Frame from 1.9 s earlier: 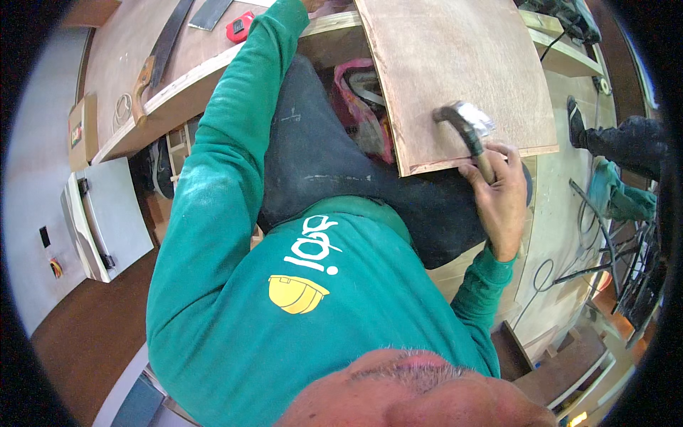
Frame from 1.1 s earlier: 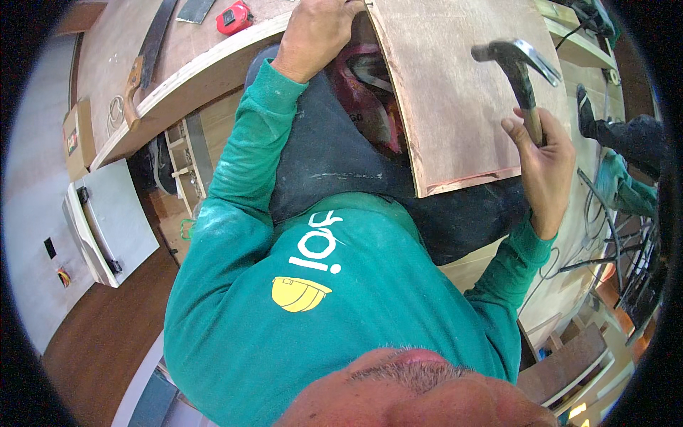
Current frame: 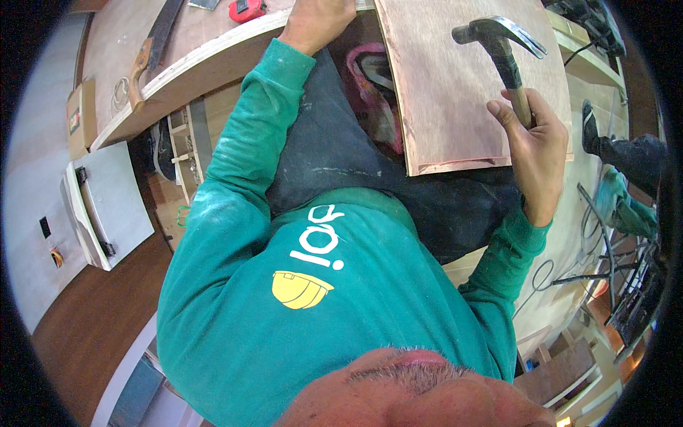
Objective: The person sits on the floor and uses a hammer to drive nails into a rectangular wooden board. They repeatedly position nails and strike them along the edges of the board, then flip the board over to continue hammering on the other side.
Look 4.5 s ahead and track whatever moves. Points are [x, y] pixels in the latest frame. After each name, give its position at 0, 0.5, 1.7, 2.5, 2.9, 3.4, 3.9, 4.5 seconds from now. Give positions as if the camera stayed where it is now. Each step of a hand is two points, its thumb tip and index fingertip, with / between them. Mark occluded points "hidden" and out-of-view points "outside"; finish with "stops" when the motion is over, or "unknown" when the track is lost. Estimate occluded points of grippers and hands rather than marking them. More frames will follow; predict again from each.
claw hammer with wooden handle: [504, 62] [488, 38] [467, 3] [448, 186] [451, 201] [452, 200] [431, 144] [481, 92]
rectangular plywood board: [467, 66] [467, 66] [467, 66] [487, 102] [482, 84] [482, 84] [469, 59] [444, 83]
small metal nail: hidden hidden hidden hidden hidden [385, 64] outside outside
left hand: outside outside outside outside [367, 3]/outside [365, 63]/[374, 58] outside outside
right hand: [496, 103]/[509, 101] [485, 82]/[500, 78] [458, 23]/[474, 4] [456, 220]/[468, 209] [458, 231]/[470, 222] [458, 226]/[470, 216] [442, 175]/[451, 166] [476, 132]/[492, 139]

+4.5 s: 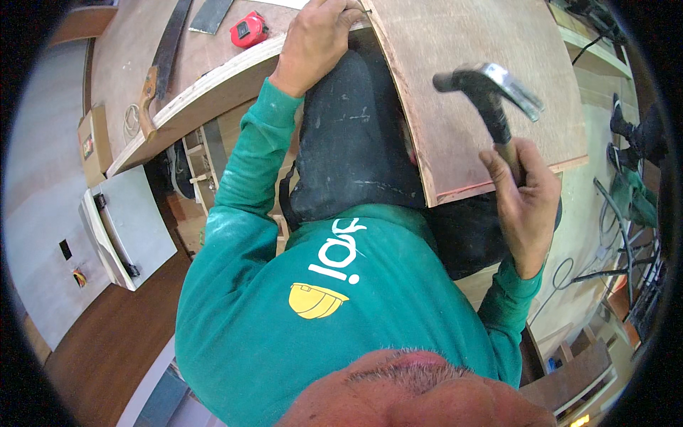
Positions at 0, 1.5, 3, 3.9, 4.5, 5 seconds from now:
claw hammer with wooden handle: [493, 112] [458, 34] hidden hidden hidden hidden
right hand: [490, 155]/[505, 161] [451, 65]/[465, 63] [447, 35]/[440, 2] [443, 34]/[439, 3] [438, 36]/[435, 7] [441, 44]/[436, 7]

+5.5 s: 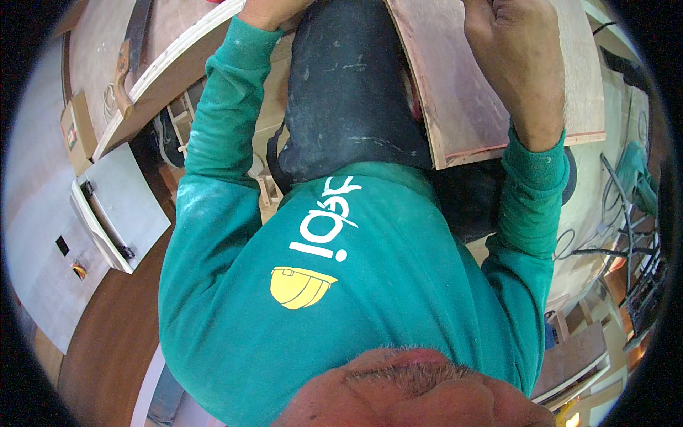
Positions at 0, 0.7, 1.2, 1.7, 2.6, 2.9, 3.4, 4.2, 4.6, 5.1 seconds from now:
right hand: outside outside outside outside outside outside outside outside outside [504, 48]/[525, 39]

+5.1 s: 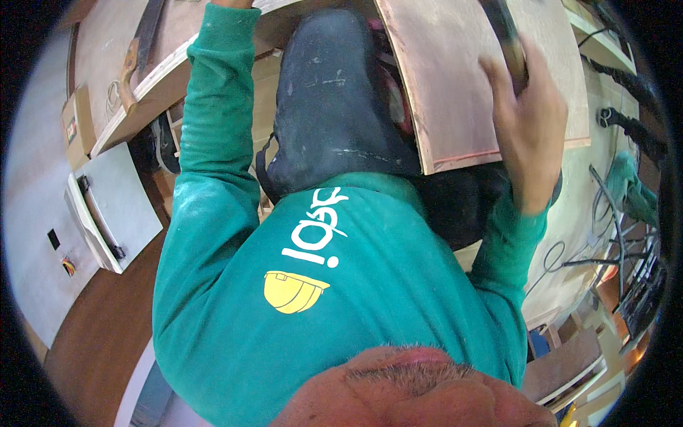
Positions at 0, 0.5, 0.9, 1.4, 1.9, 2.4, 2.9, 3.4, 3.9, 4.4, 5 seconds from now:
claw hammer with wooden handle: [504, 27] [539, 111] [600, 159] [605, 138] [595, 230] [600, 220] [621, 192] [568, 34] outside outside outside
rectangular plywood board: [472, 59] [472, 59] [472, 59] [474, 39] [520, 88] [504, 75] [498, 45] stops
right hand: [488, 60]/[509, 51] [525, 143]/[533, 139] [575, 162]/[581, 163] [581, 140]/[578, 131] [591, 213]/[595, 203] [583, 205]/[585, 197] [609, 184]/[610, 185] [550, 70]/[552, 57] [512, 35]/[517, 12] outside [462, 28]/outside

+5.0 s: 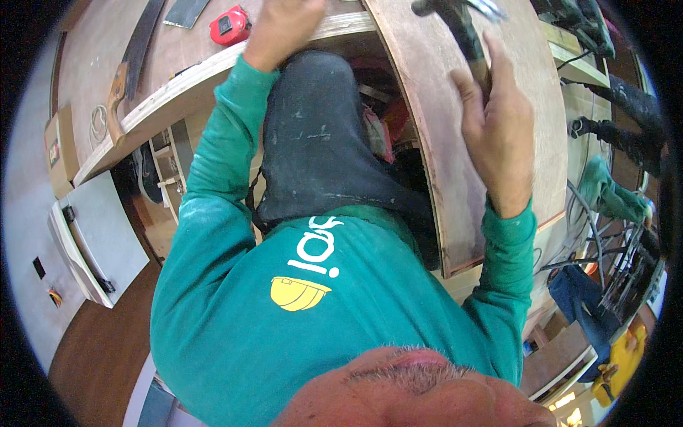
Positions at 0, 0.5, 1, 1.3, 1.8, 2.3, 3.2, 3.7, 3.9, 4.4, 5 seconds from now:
claw hammer with wooden handle: [464, 32] [390, 116] [416, 189] [442, 223] [453, 208] [457, 197] [442, 156] [468, 132] [484, 105] [458, 52] [420, 25]
rectangular plywood board: [480, 96] [480, 96] [480, 96] [480, 96] [501, 135] [497, 130] [487, 111] [485, 119] stops
small metal nail: hidden hidden outside outside outside [360, 27] [365, 7] [365, 6] [364, 7] hidden hidden
left hand: outside outside outside outside outside [348, 19]/[344, 11] [359, 1]/[351, 1] [359, 3]/[353, 4] stops
right hand: [453, 81]/[473, 52] [414, 152]/[427, 133] [422, 223]/[432, 210] [445, 254]/[456, 239] [453, 244]/[466, 231] [452, 235]/[468, 228] [439, 188]/[454, 187] [466, 171]/[478, 176] [485, 147]/[495, 154] [473, 92]/[478, 67] [442, 42]/outside

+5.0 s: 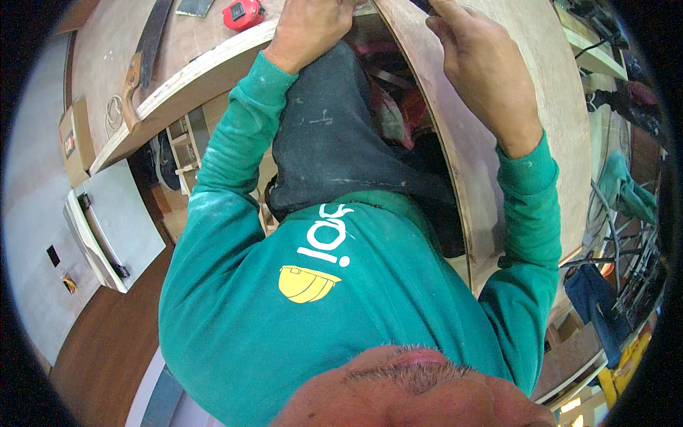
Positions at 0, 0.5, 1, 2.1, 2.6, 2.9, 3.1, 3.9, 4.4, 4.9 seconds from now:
claw hammer with wooden handle: [425, 5] hidden hidden hidden [474, 10] [467, 14] [466, 15] hidden hidden hidden
right hand: [448, 22]/outside [460, 7]/outside [463, 9]/outside [447, 14]/outside [478, 17]/outside [472, 21]/outside [472, 20]/outside [457, 8]/outside [456, 14]/outside [476, 8]/outside

